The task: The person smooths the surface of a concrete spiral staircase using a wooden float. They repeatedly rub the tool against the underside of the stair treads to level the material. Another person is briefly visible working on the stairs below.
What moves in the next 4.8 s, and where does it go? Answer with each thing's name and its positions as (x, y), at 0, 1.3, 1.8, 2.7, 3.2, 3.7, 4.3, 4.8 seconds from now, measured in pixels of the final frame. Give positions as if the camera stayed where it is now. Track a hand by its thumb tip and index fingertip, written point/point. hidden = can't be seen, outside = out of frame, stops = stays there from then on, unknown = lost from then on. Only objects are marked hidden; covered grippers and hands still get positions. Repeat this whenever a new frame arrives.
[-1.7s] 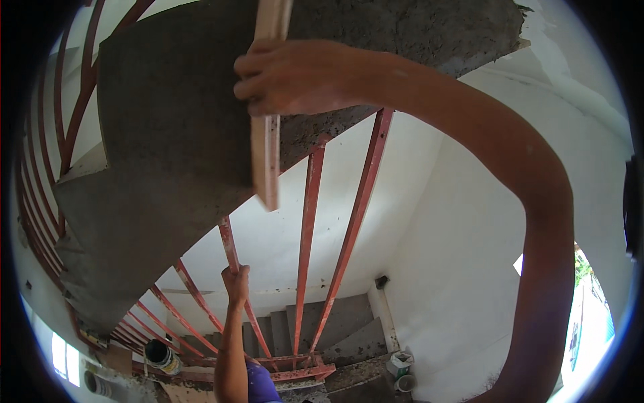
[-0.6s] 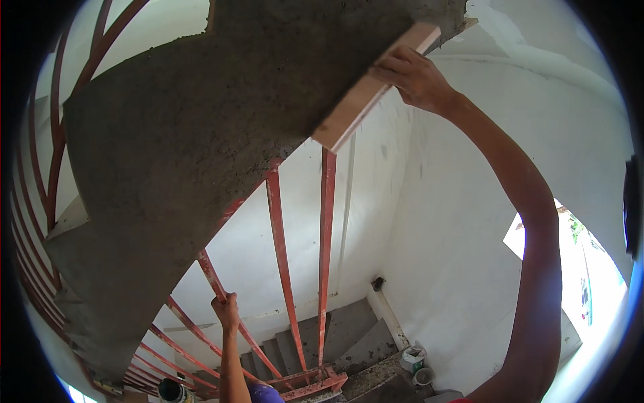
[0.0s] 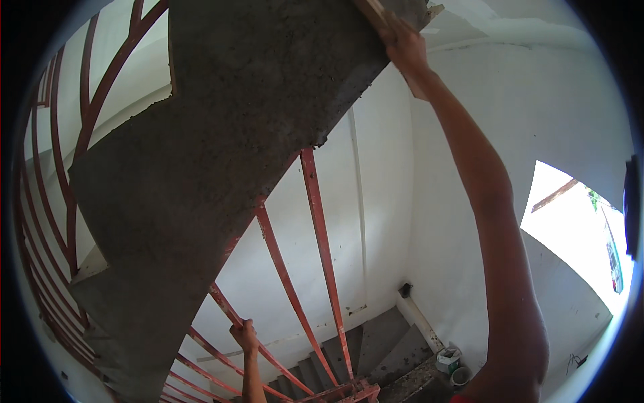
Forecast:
long wooden float: (392, 35) (339, 69) (352, 57) (425, 34) (420, 32) (377, 61) (402, 15) (401, 14)
right hand: (386, 29)/(386, 11) (342, 77)/(337, 60) (357, 74)/(355, 58) (425, 26)/(429, 17) (415, 21)/(420, 12) (379, 68)/(381, 57) (396, 3)/outside outside

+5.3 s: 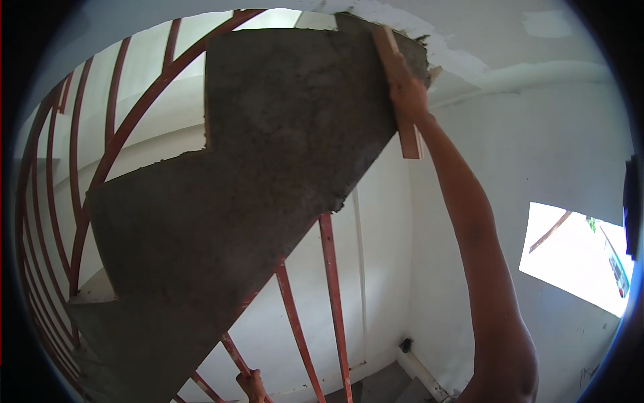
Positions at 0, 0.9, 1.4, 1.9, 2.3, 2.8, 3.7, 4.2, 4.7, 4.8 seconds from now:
long wooden float: (399, 89) (390, 85) (402, 95) (348, 106) (423, 100) (365, 95) (398, 47) (404, 61) (353, 136) (345, 160)
left hand: (256, 370)/(255, 377) (259, 370)/(257, 377) (258, 369)/(258, 378) (253, 372)/(252, 379) (249, 374)/(250, 379) (239, 374)/(242, 380) (252, 374)/(251, 382) (247, 381)/(244, 383) (250, 372)/(249, 379) (252, 371)/(250, 378)
right hand: (392, 82)/(401, 56) (383, 78)/(393, 49) (395, 86)/(408, 60) (343, 115)/(334, 78) (423, 88)/(433, 72) (356, 92)/(366, 57) (396, 56)/(399, 39) (394, 55)/(394, 44) (356, 145)/(356, 133) (348, 169)/(347, 153)

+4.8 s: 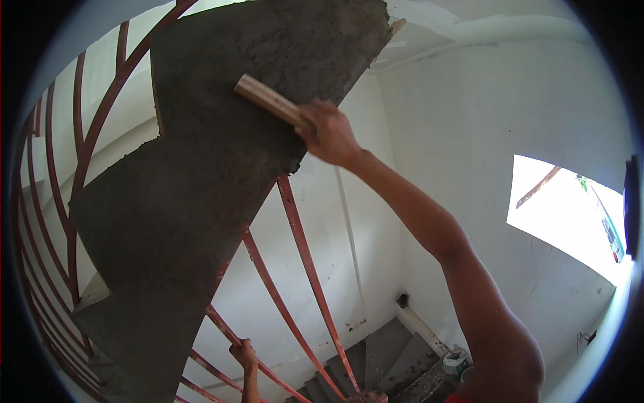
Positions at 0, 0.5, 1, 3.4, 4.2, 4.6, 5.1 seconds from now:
long wooden float: (300, 119) (343, 76) (384, 43) hidden (279, 51) (261, 30) (218, 72)
left hand: (247, 341)/(246, 348) (244, 345)/(246, 355) (245, 344)/(246, 351) (261, 326)/(261, 323) (252, 336)/(253, 346) (255, 336)/(256, 344) (251, 339)/(251, 347)
right hand: (304, 128)/(301, 111) (342, 86)/(348, 55) (378, 30)/(390, 15) unknown

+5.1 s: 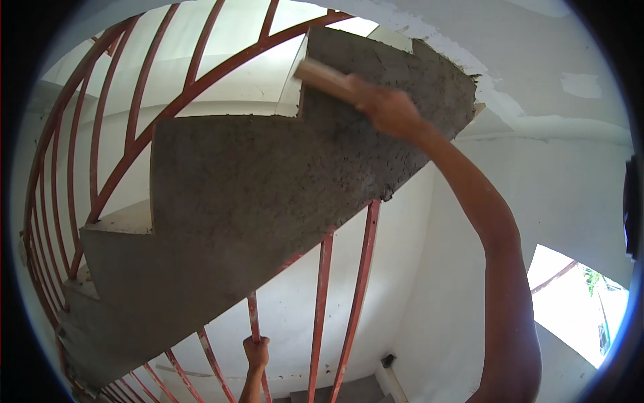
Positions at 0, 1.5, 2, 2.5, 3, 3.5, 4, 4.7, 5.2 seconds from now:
long wooden float: (360, 95) (362, 95) (355, 81) (367, 48) (371, 60) (360, 51) (343, 126) (371, 165) (383, 76)
right hand: (362, 100)/(357, 73) (362, 86)/(381, 52) (343, 69)/(357, 34) (351, 45)/(347, 26) (358, 61)/(349, 34) (349, 50)/(336, 24) (347, 124)/(329, 95) (373, 162)/(356, 139) (374, 86)/(389, 60)

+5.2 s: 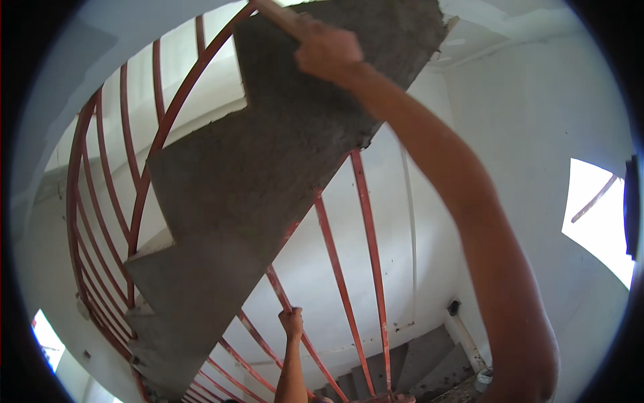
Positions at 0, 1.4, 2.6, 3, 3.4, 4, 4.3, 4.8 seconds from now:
long wooden float: (310, 35) (376, 44) (442, 44) (424, 33) (430, 39) (433, 37) (422, 39) (440, 42)
left hand: (299, 308)/(297, 316) (294, 311)/(292, 317) (295, 313)/(295, 319) (289, 317)/(290, 323) (293, 313)/(294, 319) stops
right hand: (306, 48)/(308, 18) (378, 47)/(384, 21) (435, 43)/(445, 29) (414, 27)/(427, 15) (425, 40)/(434, 26) (426, 38)/(438, 18) (417, 43)/(423, 22) (433, 44)/(439, 23)

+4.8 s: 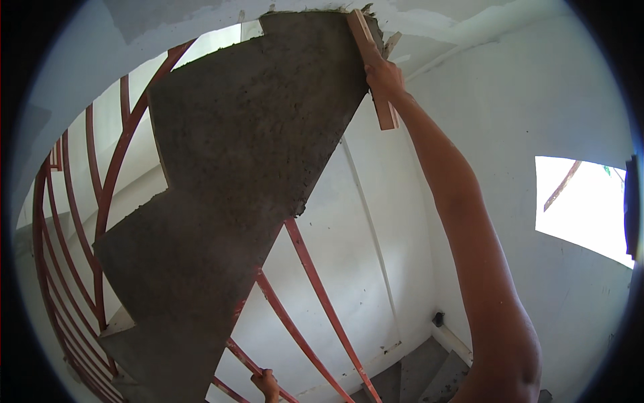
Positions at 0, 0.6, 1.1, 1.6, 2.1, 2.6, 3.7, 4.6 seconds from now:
long wooden float: (374, 68) (377, 71) (341, 96) (289, 182) (437, 389) (387, 372) (244, 134) (352, 62)
right hand: (367, 72)/(373, 46) (365, 86)/(365, 73) (337, 105)/(335, 80) (309, 198)/(291, 170) (436, 386)/(442, 372) (382, 375)/(389, 360) (259, 149)/(235, 116) (348, 68)/(352, 38)

